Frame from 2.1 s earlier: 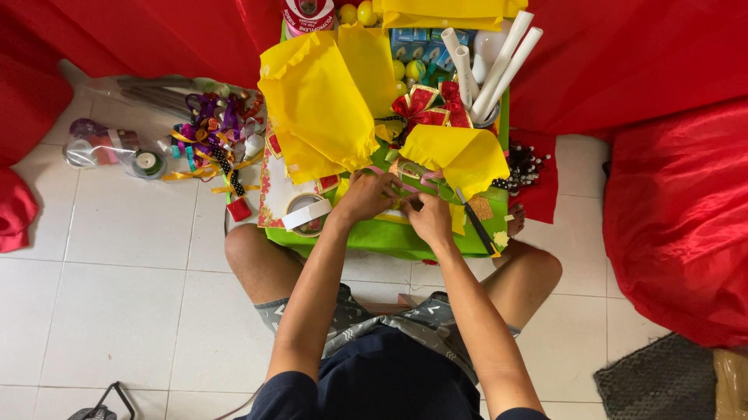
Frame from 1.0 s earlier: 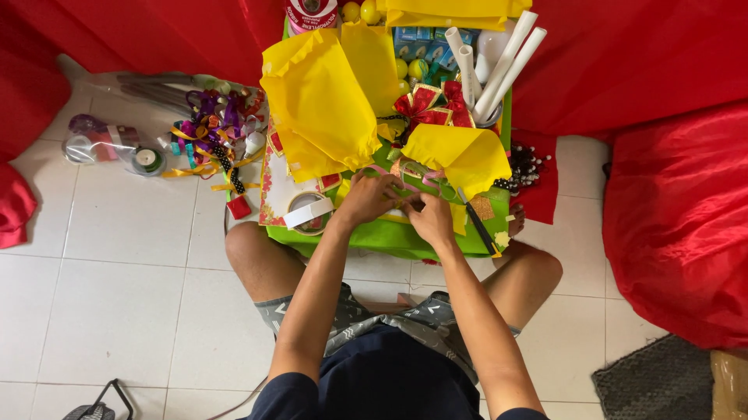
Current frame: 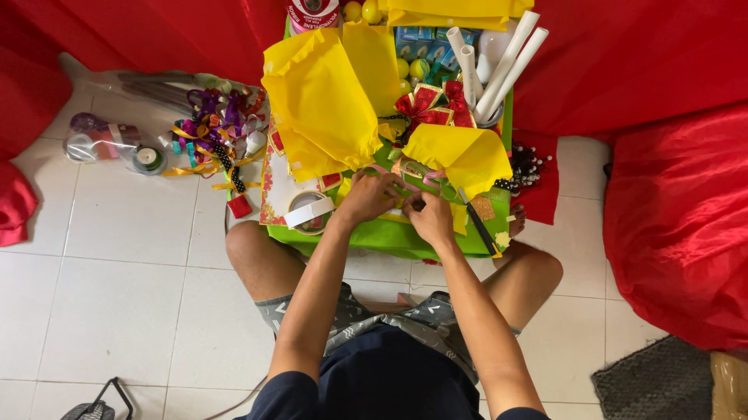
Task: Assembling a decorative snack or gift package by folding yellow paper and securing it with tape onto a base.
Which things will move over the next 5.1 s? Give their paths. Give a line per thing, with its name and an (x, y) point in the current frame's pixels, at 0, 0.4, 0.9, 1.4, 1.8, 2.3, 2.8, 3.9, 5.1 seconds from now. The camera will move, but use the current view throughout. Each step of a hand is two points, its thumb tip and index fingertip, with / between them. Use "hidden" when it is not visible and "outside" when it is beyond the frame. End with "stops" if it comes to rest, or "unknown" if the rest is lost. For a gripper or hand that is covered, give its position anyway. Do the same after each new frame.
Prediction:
left hand: (393, 202)/(401, 188) (392, 202)/(400, 189) (393, 203)/(400, 189) (394, 202)/(400, 190) (394, 203)/(400, 190) (392, 203)/(400, 189) (391, 201)/(400, 186) (376, 217)/(386, 216) (396, 247)/(405, 240)
right hand: (406, 208)/(408, 205) (403, 205)/(408, 204) (402, 206)/(408, 204) (404, 207)/(407, 205) (404, 209)/(407, 206) (415, 211)/(416, 207) (440, 214)/(441, 210) (438, 232)/(424, 219) (437, 235)/(427, 226)

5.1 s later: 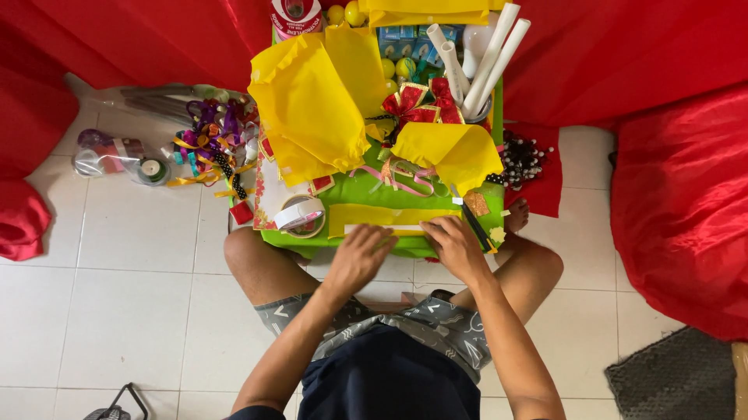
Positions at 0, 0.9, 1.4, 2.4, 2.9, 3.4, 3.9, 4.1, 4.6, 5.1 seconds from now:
left hand: (387, 248)/(394, 241) (400, 257)/(408, 236) (396, 253)/(408, 235) (395, 250)/(410, 227) (396, 249)/(409, 227) (398, 232)/(403, 231) (383, 226)/(384, 216) (383, 224)/(386, 221) (385, 229)/(388, 224) (383, 232)/(387, 225)
right hand: (429, 234)/(419, 226) (419, 215)/(419, 212) (425, 222)/(425, 222) (436, 223)/(429, 219) (439, 223)/(430, 217) (439, 227)/(429, 219) (438, 224)/(430, 217) (437, 223)/(428, 216) (435, 224)/(429, 213) (436, 228)/(428, 227)

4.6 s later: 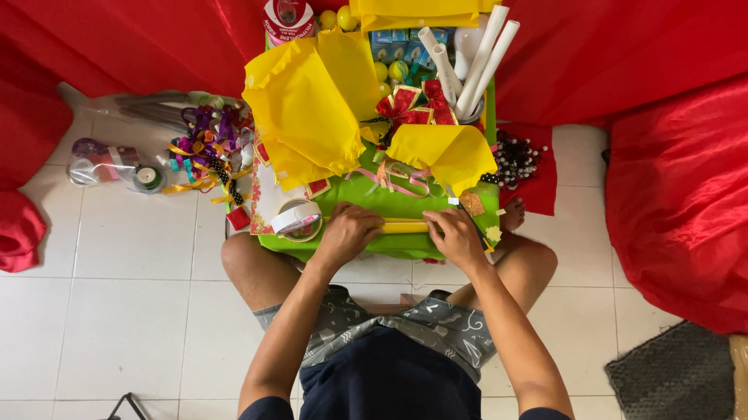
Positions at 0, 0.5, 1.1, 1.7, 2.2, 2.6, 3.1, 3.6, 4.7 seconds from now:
left hand: (381, 229)/(384, 224) (379, 233)/(382, 226) (373, 229)/(374, 227) (369, 227)/(367, 226) (368, 227)/(367, 227) (367, 227)/(368, 224) (365, 221)/(377, 217) (367, 216)/(377, 219) (384, 222)/(403, 216)
right hand: (431, 224)/(424, 213) (432, 228)/(424, 227) (431, 232)/(427, 224) (437, 231)/(435, 222) (438, 231)/(437, 224) (439, 230)/(439, 218) (440, 228)/(435, 220) (436, 227)/(435, 223) (416, 226)/(414, 214)

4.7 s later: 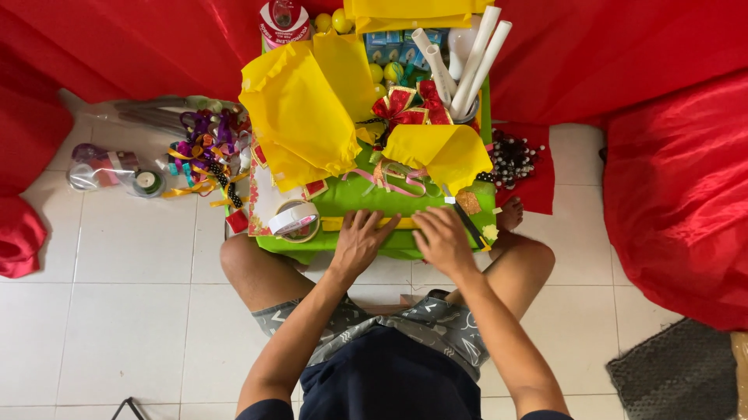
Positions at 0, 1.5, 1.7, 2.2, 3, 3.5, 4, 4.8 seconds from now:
narrow yellow paper strip with white lining: (388, 223) (390, 219) (391, 217) (395, 207) (382, 209) (378, 208) (379, 215) (383, 221)
left hand: (380, 224)/(399, 218) (382, 246)/(378, 216) (387, 245)/(377, 215) (385, 263)/(392, 254) (397, 217)/(387, 201) (388, 214)/(390, 203) (378, 203)/(389, 214) (349, 198)/(358, 191)
right hand: (413, 228)/(410, 215) (392, 243)/(401, 213) (413, 239)/(424, 211) (421, 232)/(423, 216) (374, 236)/(388, 217) (383, 238)/(391, 223) (388, 240)/(393, 223) (409, 236)/(401, 224)

